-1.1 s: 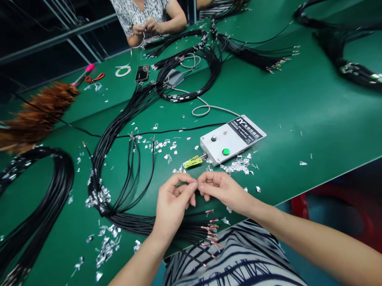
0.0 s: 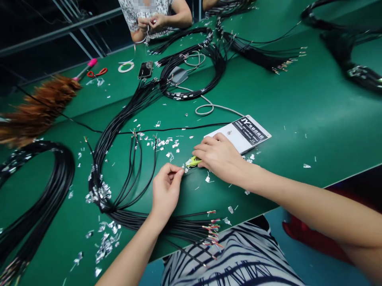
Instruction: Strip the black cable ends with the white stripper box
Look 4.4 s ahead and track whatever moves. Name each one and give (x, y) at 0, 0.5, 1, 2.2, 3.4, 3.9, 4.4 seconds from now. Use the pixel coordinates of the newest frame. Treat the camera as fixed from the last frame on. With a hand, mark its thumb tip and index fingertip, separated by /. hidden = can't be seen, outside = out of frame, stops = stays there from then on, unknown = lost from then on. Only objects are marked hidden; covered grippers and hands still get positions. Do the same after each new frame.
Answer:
black cable with stripped end: (183, 170) (185, 166) (185, 166) (128, 160) hidden hidden hidden
black cable with stripped end: hidden hidden hidden (192, 215) (194, 189) stops
left hand: (184, 169)/(182, 173) (185, 165)/(183, 169) (185, 164)/(183, 168) (112, 145)/(114, 149) (199, 190)/(195, 196) (196, 187)/(192, 189) (196, 185)/(191, 185)
right hand: (198, 158)/(198, 159) (202, 154)/(204, 164) (200, 159)/(200, 154) (213, 208)/(213, 212) (197, 189)/(198, 190) (192, 188)/(193, 187) (187, 189)/(192, 190)

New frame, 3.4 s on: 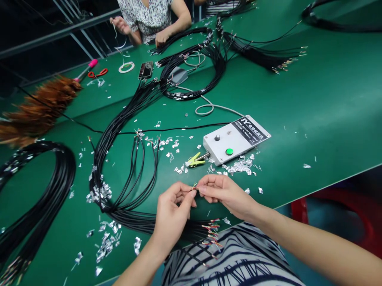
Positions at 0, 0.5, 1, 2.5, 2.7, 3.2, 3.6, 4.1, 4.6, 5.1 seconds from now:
black cable with stripped end: (193, 189) (191, 188) (192, 187) (183, 168) (183, 167) (184, 165) (183, 167) (137, 144) hidden hidden
left hand: (199, 190)/(195, 196) (196, 187)/(192, 189) (195, 185)/(191, 185) (183, 166)/(180, 172) (185, 165)/(181, 171) (186, 166)/(183, 171) (185, 167)/(181, 171) (141, 148)/(136, 140) (161, 163)/(163, 158) (191, 195)/(194, 199)
right hand: (196, 189)/(197, 191) (191, 188)/(192, 187) (186, 189)/(191, 190) (199, 154)/(202, 160) (199, 153)/(202, 160) (213, 155)/(208, 152) (241, 161)/(230, 157) (223, 199)/(217, 201) (215, 205)/(214, 212) (217, 232)/(218, 238)

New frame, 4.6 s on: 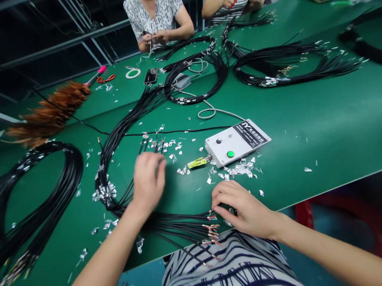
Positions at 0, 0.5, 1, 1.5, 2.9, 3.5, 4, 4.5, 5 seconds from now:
black cable with stripped end: hidden (192, 193) (196, 188) (195, 186) (194, 186) (189, 186) (196, 184) (190, 184) (188, 181)
left hand: (165, 164)/(167, 159) (193, 195)/(196, 198) (198, 189)/(201, 195) (197, 186)/(198, 191) (198, 187)/(195, 191) (194, 187)/(189, 184) (199, 182)/(198, 185) (191, 178)/(189, 182) (188, 177)/(187, 183)
right hand: (216, 205)/(215, 212) (218, 231)/(218, 237) (200, 182)/(200, 183) (202, 180)/(200, 182) (194, 186)/(195, 186) (190, 184)/(190, 187) (192, 188)/(195, 191) (190, 185)/(191, 188) (189, 182)/(190, 186)

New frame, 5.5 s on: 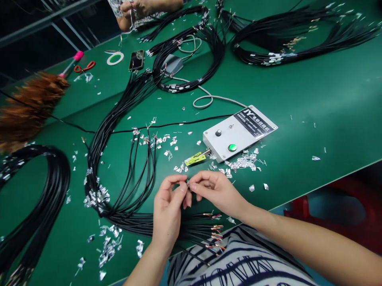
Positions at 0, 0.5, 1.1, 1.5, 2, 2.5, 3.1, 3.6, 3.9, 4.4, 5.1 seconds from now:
left hand: (188, 182)/(187, 180) (189, 183)/(187, 188) (189, 184)/(191, 191) (192, 182)/(189, 188) (191, 182)/(190, 189) (190, 183)/(190, 186) (191, 188)/(190, 198) (190, 188)/(187, 198) (190, 189)/(189, 196) (192, 183)/(194, 185) (187, 184)/(192, 193)
right hand: (186, 186)/(189, 190) (198, 179)/(194, 186) (193, 186)/(191, 183) (198, 181)/(197, 185) (194, 184)/(188, 182) (199, 185)/(194, 179) (200, 179)/(198, 181) (191, 183)/(193, 186) (189, 188)/(191, 187) (192, 185)/(195, 190) (198, 174)/(200, 178)

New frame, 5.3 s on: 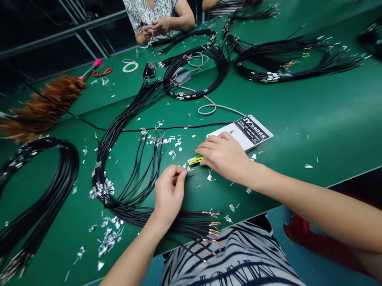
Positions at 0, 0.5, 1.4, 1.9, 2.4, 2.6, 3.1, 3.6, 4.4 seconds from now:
black cable with stripped end: (186, 173) (186, 165) (187, 164) (180, 169) (191, 193) (192, 194) (187, 191) (182, 185) (187, 185)
left hand: (185, 172)/(186, 178) (186, 164)/(185, 169) (189, 163)/(187, 168) (183, 168)/(181, 173) (194, 192)/(190, 189) (195, 194)/(191, 190) (182, 193)/(184, 196) (150, 161)/(142, 154) (189, 187)/(193, 190)
right hand: (200, 160)/(202, 158) (202, 154)/(203, 158) (236, 150)/(230, 150) (242, 158)/(237, 162) (200, 183)/(196, 189) (195, 188)/(197, 192) (212, 176)/(214, 186) (220, 234)/(212, 238) (203, 183)/(198, 177)

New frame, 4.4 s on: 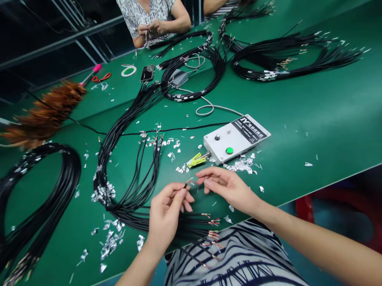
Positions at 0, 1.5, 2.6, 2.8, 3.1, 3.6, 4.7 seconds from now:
black cable with stripped end: (186, 186) (189, 186) (181, 168) (184, 165) (185, 164) (184, 165) (166, 170)
left hand: (187, 188)/(191, 191) (187, 184)/(188, 188) (182, 167)/(182, 171) (185, 165)/(184, 170) (184, 165)/(184, 169) (183, 165)/(185, 169) (168, 187)/(167, 189)
right hand: (201, 184)/(196, 178) (200, 182)/(197, 183) (199, 155)/(202, 160) (200, 155)/(203, 160) (201, 155)/(202, 159) (204, 157)/(200, 153) (207, 215)/(203, 207)

